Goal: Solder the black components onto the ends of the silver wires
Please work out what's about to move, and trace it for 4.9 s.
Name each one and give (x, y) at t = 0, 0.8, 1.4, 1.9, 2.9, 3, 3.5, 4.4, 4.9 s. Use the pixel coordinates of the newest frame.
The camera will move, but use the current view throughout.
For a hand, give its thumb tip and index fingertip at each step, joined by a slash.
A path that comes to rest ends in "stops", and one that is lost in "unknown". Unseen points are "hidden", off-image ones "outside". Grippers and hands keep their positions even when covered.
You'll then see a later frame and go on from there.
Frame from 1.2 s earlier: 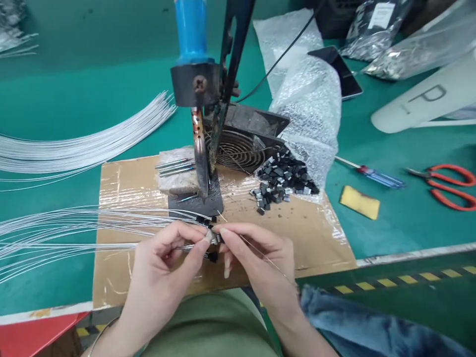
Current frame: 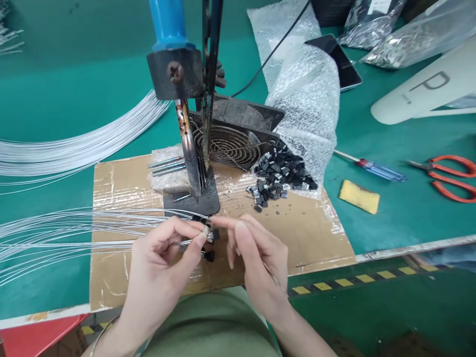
bunch of silver wires: (98, 244) (96, 229) (94, 219) (93, 218) (91, 219) stops
small black component: (211, 235) (202, 216) (198, 204) stops
thin solder wire: (260, 261) (256, 256) (251, 237) (252, 237) (251, 238) (250, 238) (250, 240) stops
left hand: (205, 236)/(204, 242) (198, 217)/(196, 223) (190, 207)/(192, 209) stops
right hand: (233, 226)/(212, 221) (222, 227)/(230, 243) (215, 214)/(224, 227) (216, 215)/(225, 228) (215, 214)/(223, 230) stops

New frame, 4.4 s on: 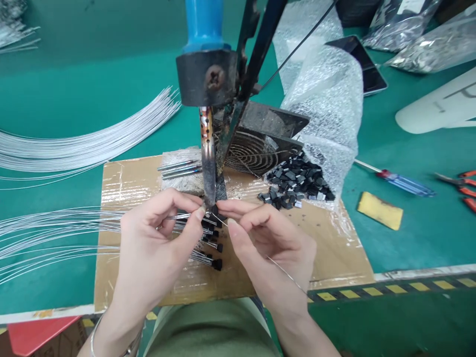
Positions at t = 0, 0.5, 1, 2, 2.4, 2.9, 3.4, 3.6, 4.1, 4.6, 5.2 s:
bunch of silver wires: (100, 225) (99, 225) (98, 226) (99, 226) (99, 226) (97, 227) (97, 227) (97, 227) (97, 229) (53, 228) hidden
small black component: (212, 212) (211, 212) (212, 213) (211, 214) (212, 214) (212, 214) (212, 214) (212, 215) (211, 222) hidden hidden
thin solder wire: (268, 258) (267, 258) (268, 259) (263, 264) (262, 264) (260, 265) (260, 266) (259, 265) (295, 250) (364, 252) (371, 255)
left hand: (201, 212)/(204, 218) (202, 212)/(206, 217) (201, 213)/(205, 219) (201, 215)/(206, 221) (202, 215)/(205, 221) (204, 216)/(205, 224) (202, 217)/(204, 224) (202, 217)/(205, 223) (201, 222)/(201, 230) (152, 207)/(153, 203) (124, 140)/(121, 143)
right hand: (228, 223)/(237, 241) (227, 223)/(236, 241) (226, 223)/(235, 241) (224, 227)/(228, 240) (224, 227)/(226, 238) (222, 229)/(224, 238) (222, 227)/(221, 236) (223, 226)/(222, 235) (264, 208)/(266, 222) (333, 201)/(333, 212) (352, 205)/(326, 212)

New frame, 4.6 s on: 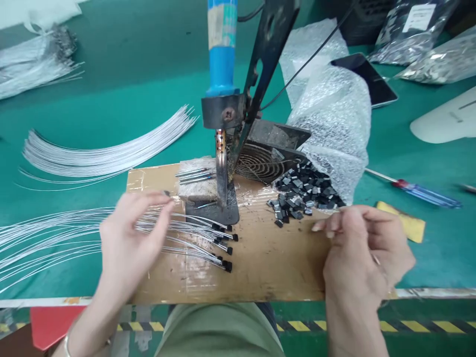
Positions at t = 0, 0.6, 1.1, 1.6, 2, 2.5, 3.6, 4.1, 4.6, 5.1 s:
thin solder wire: (374, 258) (382, 261) (377, 261) (325, 291) (291, 302) (295, 298) (277, 292) (282, 270) (288, 278) (271, 272)
bunch of silver wires: hidden (113, 158) (106, 152) (101, 246) (120, 257) (125, 258) (112, 252) (124, 247) (128, 245) (129, 245)
left hand: (171, 207)/(172, 203) (147, 149)/(144, 152) (127, 141)/(123, 142) (123, 266)/(118, 275) (150, 265)/(146, 275) (153, 262)/(151, 272) (181, 271)/(180, 273) (224, 266)/(224, 277) (217, 248)/(217, 257) (221, 250)/(220, 256)
right hand: (341, 207)/(341, 218) (360, 211)/(335, 219) (347, 211)/(331, 219) (290, 256)/(270, 267) (245, 284)/(253, 305) (248, 277)/(255, 293) (232, 284)/(239, 299) (292, 251)/(245, 261) (263, 246)/(241, 258) (232, 252)/(224, 250)

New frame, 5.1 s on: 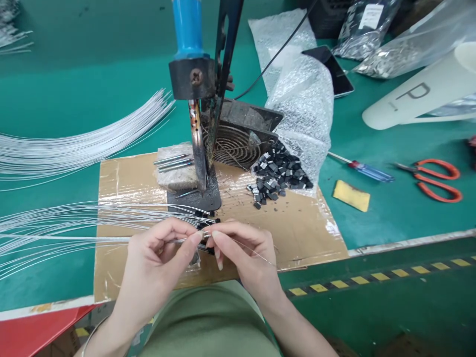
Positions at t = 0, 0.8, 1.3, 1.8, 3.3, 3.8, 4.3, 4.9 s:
thin solder wire: (249, 249) (248, 244) (250, 244) (249, 251) (252, 242) (253, 250) (294, 250) (298, 235)
small black component: (257, 205) (257, 205) (257, 205) (257, 205) (257, 205) (257, 205) (257, 205) (251, 214)
right hand: (212, 236)/(205, 234) (213, 238)/(212, 243) (215, 232)/(210, 239) (216, 235)/(210, 233) (216, 234)/(214, 240) (216, 232)/(212, 234) (256, 205)/(259, 202) (250, 208)/(252, 214)

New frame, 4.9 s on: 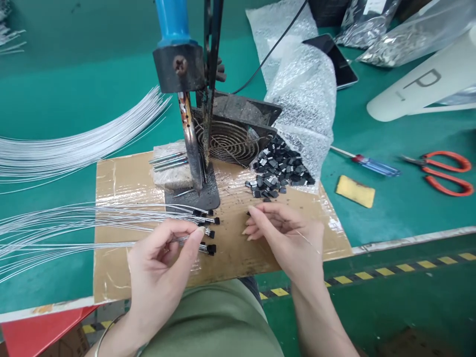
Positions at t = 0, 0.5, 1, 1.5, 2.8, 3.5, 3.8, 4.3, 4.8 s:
thin solder wire: (299, 234) (267, 242) (255, 247) (255, 251) (252, 238) (252, 231) (251, 231) (252, 232) (250, 234)
bunch of silver wires: (99, 245) (100, 241) (101, 233) (102, 231) (100, 213) (99, 208) stops
small black component: (250, 212) (218, 221) (207, 226) (210, 227) (200, 200) (199, 193) stops
left hand: (196, 232)/(197, 239) (197, 230)/(197, 237) (201, 233)/(204, 237) (202, 231)/(204, 237) (195, 204)/(194, 209) (191, 199)/(191, 202) stops
right hand: (249, 207)/(251, 212) (224, 220)/(218, 218) (213, 225)/(201, 219) (223, 225)/(204, 215) (218, 214)/(226, 226) (216, 210)/(224, 220) stops

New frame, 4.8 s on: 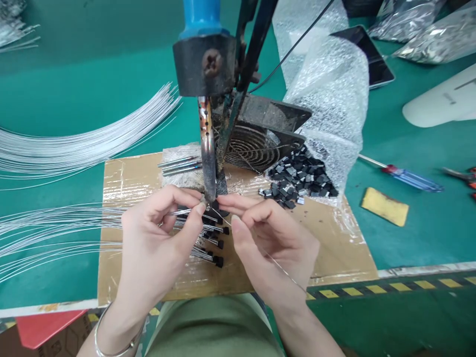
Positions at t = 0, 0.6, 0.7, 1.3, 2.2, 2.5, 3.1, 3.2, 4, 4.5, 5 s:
thin solder wire: (269, 256) (265, 258) (265, 258) (265, 259) (264, 259) (263, 259) (259, 266) stops
right hand: (229, 221)/(239, 237) (228, 223)/(235, 240) (229, 223)/(236, 241) (227, 222)/(234, 238) (225, 223)/(229, 234) (226, 223)/(231, 237) (224, 225)/(226, 235) (224, 225)/(225, 235) (222, 225)/(224, 235) (222, 225)/(223, 233) (222, 224)/(223, 231)

